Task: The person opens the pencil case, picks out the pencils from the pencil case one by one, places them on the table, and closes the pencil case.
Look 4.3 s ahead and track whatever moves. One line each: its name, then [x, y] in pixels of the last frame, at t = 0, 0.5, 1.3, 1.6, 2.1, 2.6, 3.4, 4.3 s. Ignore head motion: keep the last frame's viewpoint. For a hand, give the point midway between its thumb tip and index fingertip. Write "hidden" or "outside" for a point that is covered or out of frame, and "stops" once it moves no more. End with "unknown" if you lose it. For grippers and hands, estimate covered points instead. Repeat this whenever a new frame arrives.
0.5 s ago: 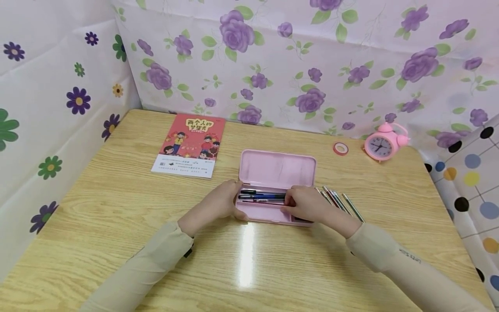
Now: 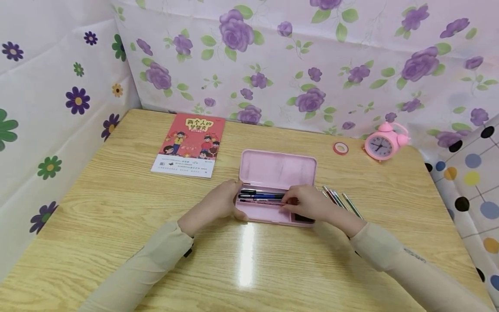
red-brown pencil: [271, 203] [305, 194] [384, 212] [389, 219] [381, 224] [372, 215] stops
right hand: [279, 207] [304, 200] [373, 221] [377, 229] [374, 232] [373, 217] [314, 163] [305, 190]

